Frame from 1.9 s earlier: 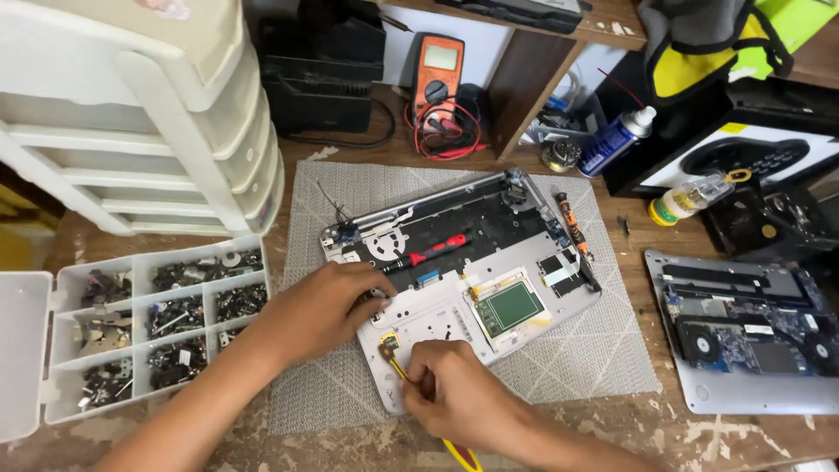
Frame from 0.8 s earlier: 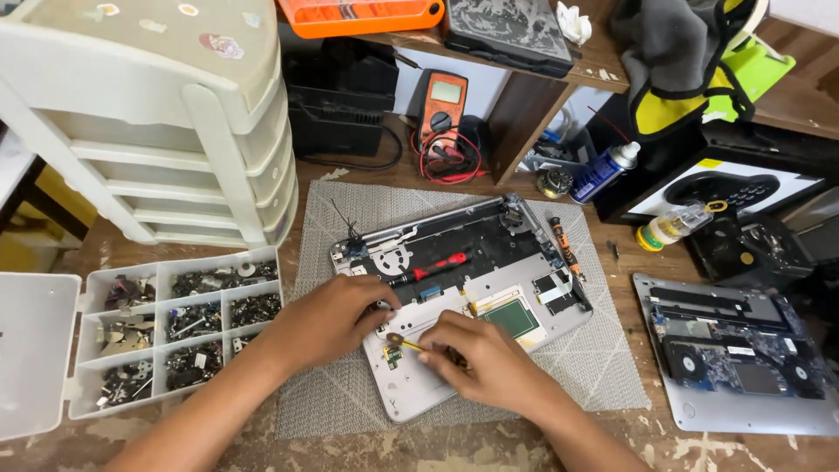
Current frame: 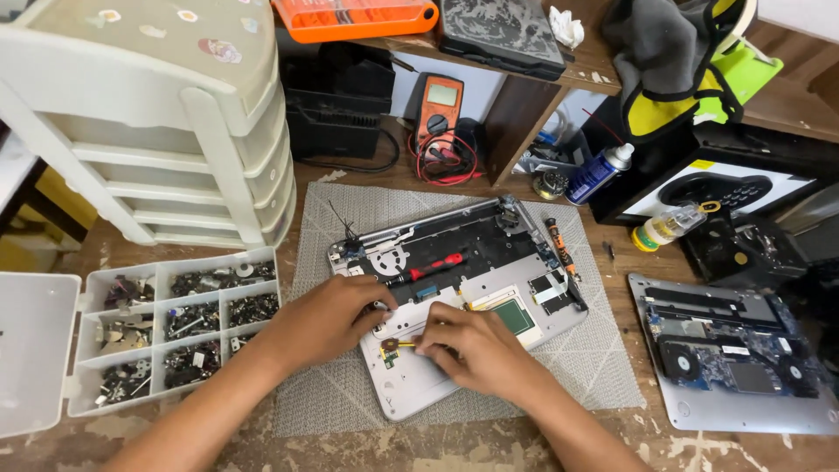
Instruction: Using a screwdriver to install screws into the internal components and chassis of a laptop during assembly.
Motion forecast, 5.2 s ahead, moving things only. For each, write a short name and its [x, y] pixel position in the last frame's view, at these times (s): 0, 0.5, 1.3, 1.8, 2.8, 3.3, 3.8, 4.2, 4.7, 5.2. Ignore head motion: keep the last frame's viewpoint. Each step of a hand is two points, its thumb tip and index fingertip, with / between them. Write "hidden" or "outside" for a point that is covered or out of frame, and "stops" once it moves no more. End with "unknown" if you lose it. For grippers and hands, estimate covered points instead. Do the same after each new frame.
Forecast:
yellow-handled brush: [414, 345] [407, 359] [410, 360] [412, 347] [536, 255] [613, 308] hidden hidden hidden [554, 298]
small black brush: [575, 295] [575, 295] [575, 295] [575, 295] hidden hidden hidden [574, 277] [578, 266] [422, 346]
right hand: [426, 350]/[421, 355] [415, 368]/[416, 375] [423, 367]/[417, 373] [419, 358]/[422, 363] [534, 266]/[529, 264] [587, 264]/[592, 261] [536, 259]/[531, 266] [566, 289]/[566, 276] [579, 283]/[576, 266] [419, 355]/[417, 345]

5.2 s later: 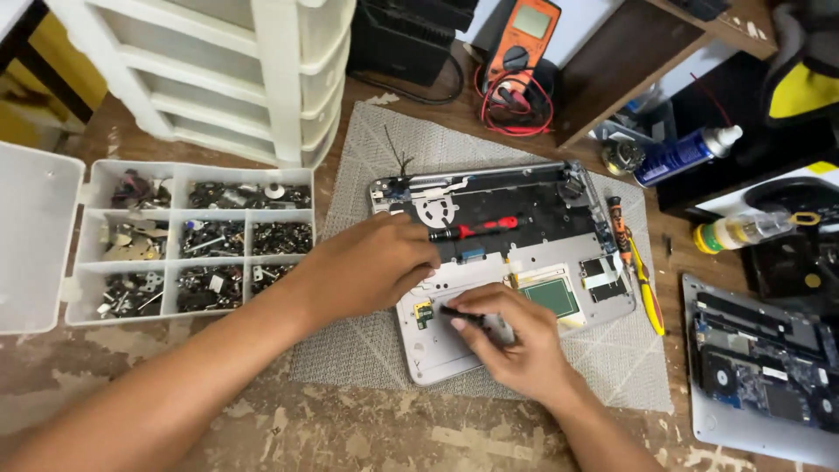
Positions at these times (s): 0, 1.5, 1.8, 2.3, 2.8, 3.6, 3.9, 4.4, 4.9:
small black brush: [465, 316] [432, 318] [434, 320] [434, 334] [436, 314] [447, 309] [451, 310] [443, 322] [454, 310]
left hand: [433, 271]/[429, 280] [418, 272]/[423, 280] [417, 269]/[424, 278] [419, 272]/[418, 283] stops
right hand: [457, 324]/[458, 313] [425, 318]/[423, 312] [428, 318]/[425, 314] [420, 337]/[413, 333] [423, 313]/[418, 303] [438, 307]/[431, 302] [439, 308]/[430, 299] [437, 315]/[431, 314] [445, 308]/[439, 304]

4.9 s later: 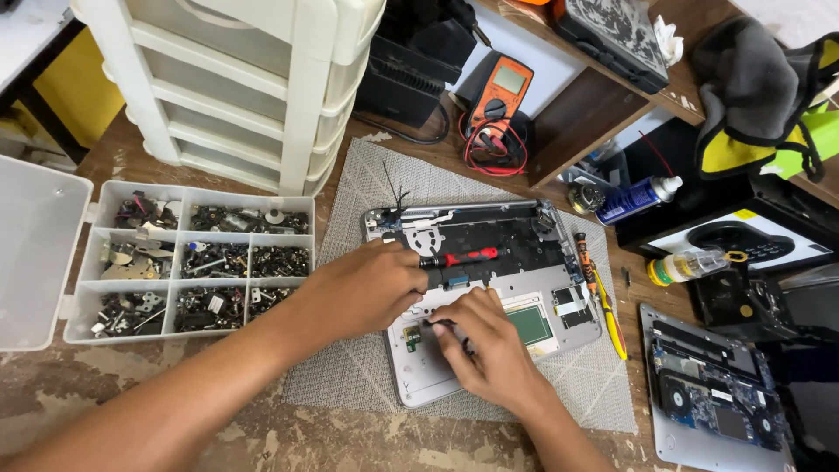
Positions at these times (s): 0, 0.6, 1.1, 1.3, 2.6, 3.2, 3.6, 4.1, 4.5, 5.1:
small black brush: [450, 330] [465, 330] [457, 333] [441, 347] [421, 341] [419, 335] [419, 342] [418, 347] [424, 361] [417, 346]
right hand: [439, 330]/[432, 325] [455, 333]/[443, 335] [446, 336]/[434, 334] [430, 352]/[418, 354] [416, 341]/[405, 335] [418, 336]/[409, 332] [412, 347]/[405, 346] [415, 351]/[405, 347] [417, 362]/[405, 367] [417, 350]/[408, 345]

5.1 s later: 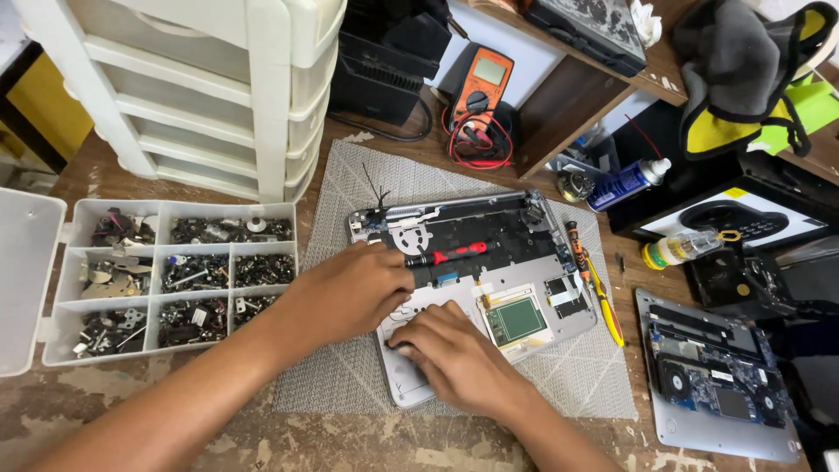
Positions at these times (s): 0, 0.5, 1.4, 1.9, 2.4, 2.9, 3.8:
small black brush: [404, 345] [417, 342] [421, 321] [404, 333] [410, 341] [412, 333] [408, 330]
right hand: [404, 350]/[395, 344] [417, 345]/[404, 347] [421, 324]/[411, 322] [402, 336]/[393, 329] [401, 344]/[393, 346] [406, 339]/[396, 333] [422, 330]/[404, 330]

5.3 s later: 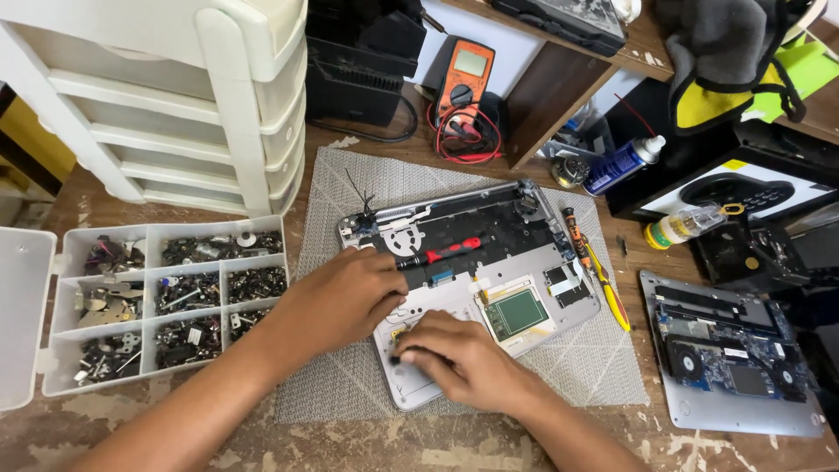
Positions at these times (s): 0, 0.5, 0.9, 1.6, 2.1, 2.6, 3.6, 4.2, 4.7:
small black brush: [406, 355] [408, 331] [411, 327] [420, 326] [511, 299] [612, 257] hidden hidden hidden
left hand: [402, 304]/[391, 309] [399, 303]/[395, 308] [399, 303]/[389, 312] [399, 311]/[392, 310] [394, 321]/[405, 298] [403, 324]/[406, 298] [402, 310]/[401, 311] [389, 278]/[395, 283] [388, 303]/[394, 294]
right hand: [404, 356]/[390, 355] [406, 335]/[396, 330] [411, 332]/[409, 331] [425, 327]/[419, 328] [497, 293]/[493, 302] [598, 260]/[607, 234] [432, 319]/[426, 311] [403, 308]/[394, 303] [405, 297]/[401, 298]

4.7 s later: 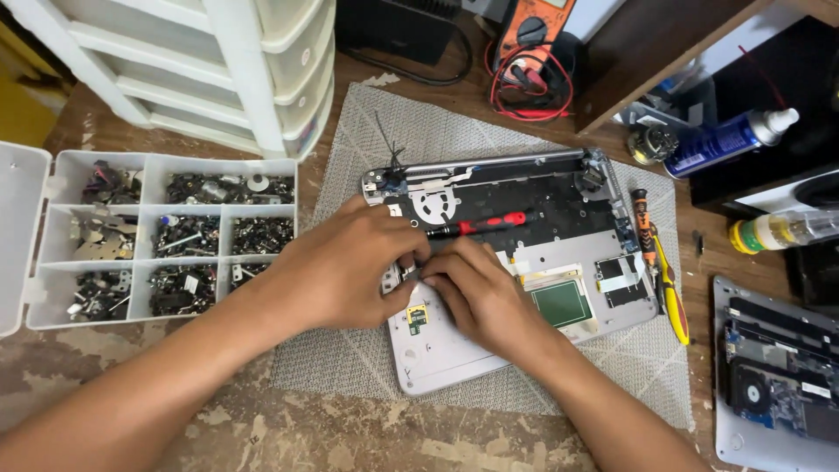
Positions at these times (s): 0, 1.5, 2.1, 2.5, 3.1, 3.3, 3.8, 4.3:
white ribbon cable: [408, 274] [420, 277] [416, 296] stops
left hand: [404, 282]/[413, 270] [411, 298]/[423, 286] [403, 290]/[420, 279] [393, 311]/[427, 248] [395, 312]/[421, 252] [398, 312]/[422, 255] stops
right hand: [425, 275]/[421, 275] [438, 286]/[433, 283] [427, 308]/[424, 306] [426, 312]/[420, 310] [425, 310]/[422, 308] [427, 310]/[424, 308] [432, 297]/[431, 289] [431, 301]/[432, 291]

